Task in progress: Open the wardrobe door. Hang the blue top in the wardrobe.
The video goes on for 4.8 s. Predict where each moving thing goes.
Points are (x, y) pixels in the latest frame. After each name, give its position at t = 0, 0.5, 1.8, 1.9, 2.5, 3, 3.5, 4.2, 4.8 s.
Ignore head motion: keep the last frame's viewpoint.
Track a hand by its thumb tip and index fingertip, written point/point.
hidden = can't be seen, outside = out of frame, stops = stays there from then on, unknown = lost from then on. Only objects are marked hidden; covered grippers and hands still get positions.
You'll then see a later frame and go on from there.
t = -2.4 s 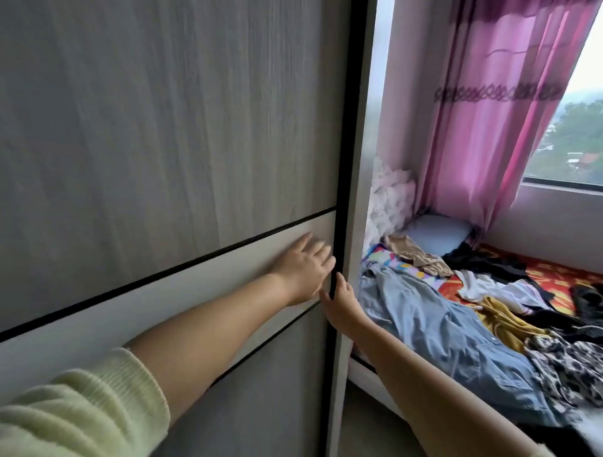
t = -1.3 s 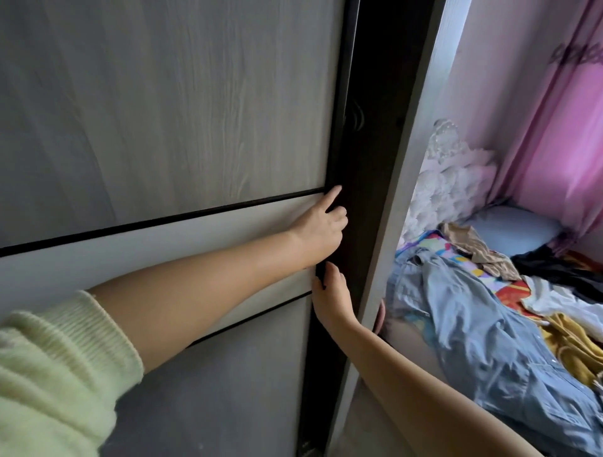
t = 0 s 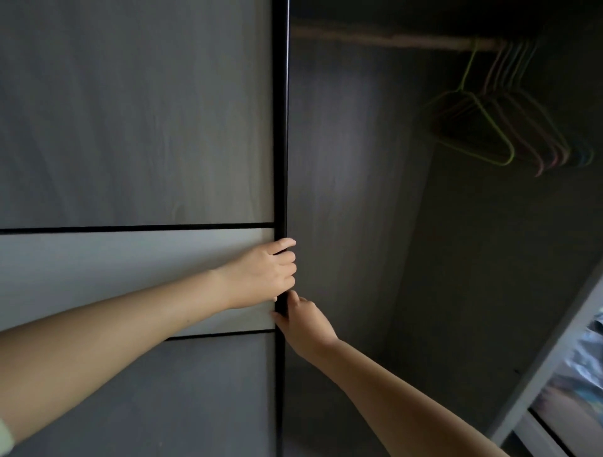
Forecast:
gray sliding wardrobe door: (132, 264) (68, 270) hidden hidden hidden hidden hidden hidden hidden
left hand: (256, 300)/(264, 280) (214, 308)/(217, 287) outside outside unknown
right hand: (274, 308)/(284, 301) (234, 311)/(247, 307) outside outside unknown

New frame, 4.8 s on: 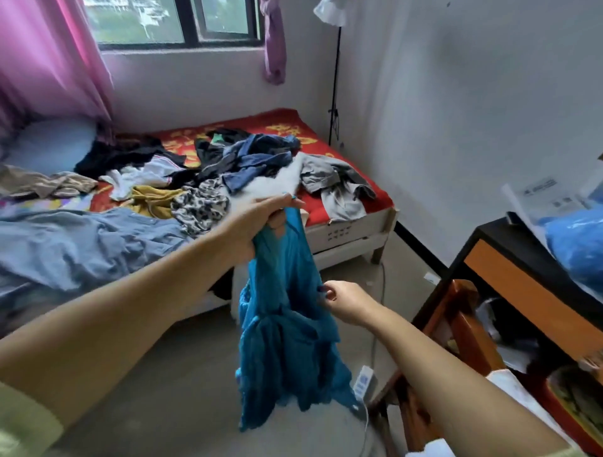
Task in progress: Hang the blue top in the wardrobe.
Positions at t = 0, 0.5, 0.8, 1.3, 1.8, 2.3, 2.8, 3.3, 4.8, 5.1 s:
blue sleeveless top: (287, 330) (145, 326) (16, 367) outside outside hidden hidden outside outside outside
left hand: (293, 199)/(306, 210) (52, 137)/(64, 168) outside unknown
right hand: (317, 298)/(316, 296) (218, 262)/(226, 266) (159, 201)/(139, 208) outside unknown

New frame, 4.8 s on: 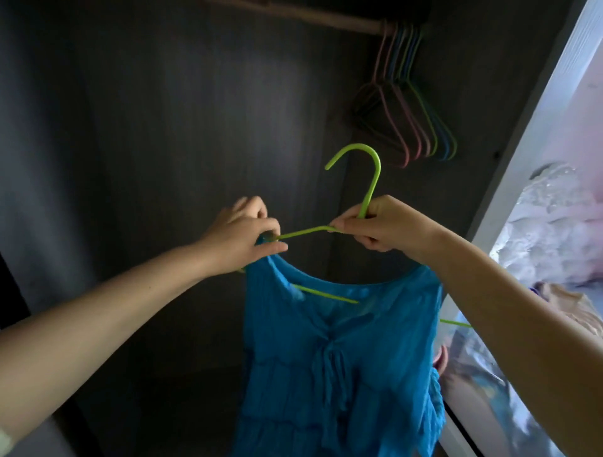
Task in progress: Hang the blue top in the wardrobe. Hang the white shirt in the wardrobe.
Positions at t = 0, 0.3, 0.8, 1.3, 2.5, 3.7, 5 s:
blue sleeveless top: (339, 372) (313, 364) (302, 383) (227, 290) (104, 218) hidden hidden
lime green hanger: (349, 259) (336, 241) (311, 248) (208, 178) (52, 73) hidden hidden
left hand: (286, 244)/(277, 241) (271, 215)/(255, 225) (242, 222)/(224, 240) (202, 199)/(185, 186) (64, 150)/(90, 154) (556, 376)/(576, 385) unknown
right hand: (337, 223)/(329, 229) (386, 252)/(375, 246) (375, 257)/(368, 262) (236, 156)/(215, 167) (51, 72)/(57, 60) (585, 431)/(574, 437) unknown

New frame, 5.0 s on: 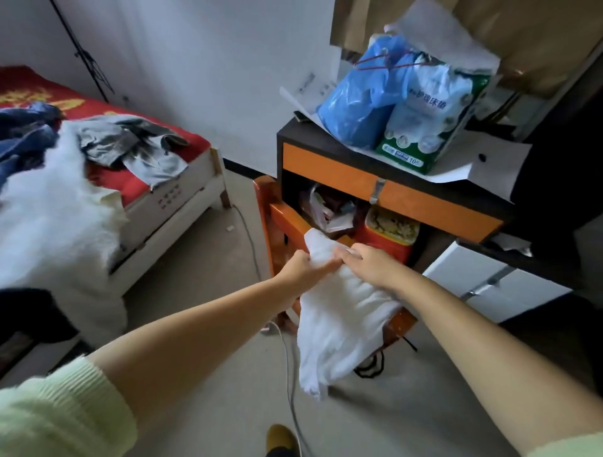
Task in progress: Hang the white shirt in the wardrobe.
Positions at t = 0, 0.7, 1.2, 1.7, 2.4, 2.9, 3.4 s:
white shirt: (337, 316) (202, 149) outside outside hidden hidden outside
left hand: (340, 255)/(323, 262) (115, 58)/(139, 84) outside unknown
right hand: (335, 246)/(345, 258) outside/(168, 22) outside unknown

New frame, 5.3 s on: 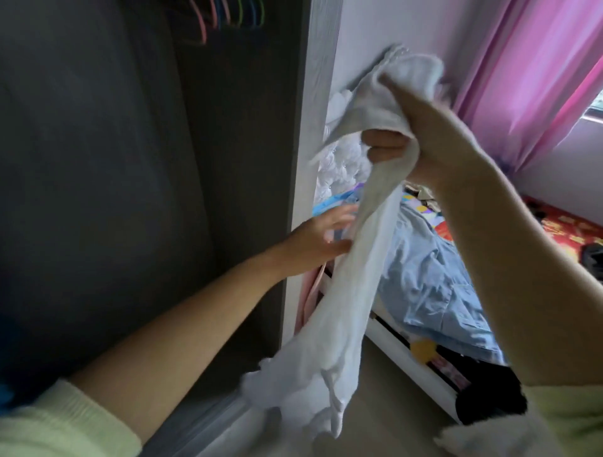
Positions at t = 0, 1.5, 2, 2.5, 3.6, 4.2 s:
white shirt: (349, 283) (286, 236) (292, 267) (317, 290) (314, 291) (330, 276)
left hand: (360, 243)/(366, 220) (244, 105)/(257, 113) (310, 112)/(324, 131) (305, 236)/(314, 243) (294, 212)/(302, 245) (274, 237)/(276, 231)
right hand: (381, 77)/(379, 102) (365, 215)/(383, 173) (328, 141)/(321, 144) (383, 161)/(371, 171) (334, 129)/(338, 155) (389, 89)/(381, 99)

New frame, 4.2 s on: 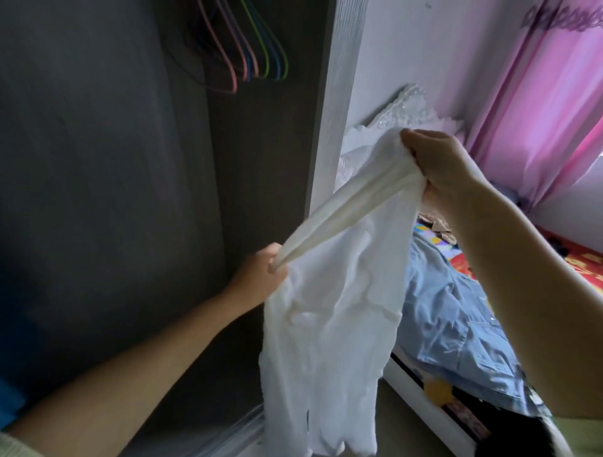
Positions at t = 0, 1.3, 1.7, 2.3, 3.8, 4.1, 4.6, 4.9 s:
white shirt: (339, 306) (216, 290) (154, 249) (85, 271) (179, 214) (193, 209) (195, 219) (131, 224)
left hand: (286, 264)/(289, 259) (140, 226)/(122, 231) (53, 152)/(47, 163) (130, 167)/(141, 175) (175, 158)/(180, 153) (167, 157)/(166, 151) (124, 162)/(125, 167) (138, 155)/(139, 161)
right hand: (398, 135)/(390, 144) (275, 190)/(290, 199) (241, 133)/(256, 139) (106, 135)/(105, 162) (162, 101)/(160, 123) (200, 90)/(204, 103) (216, 127)/(215, 132) outside

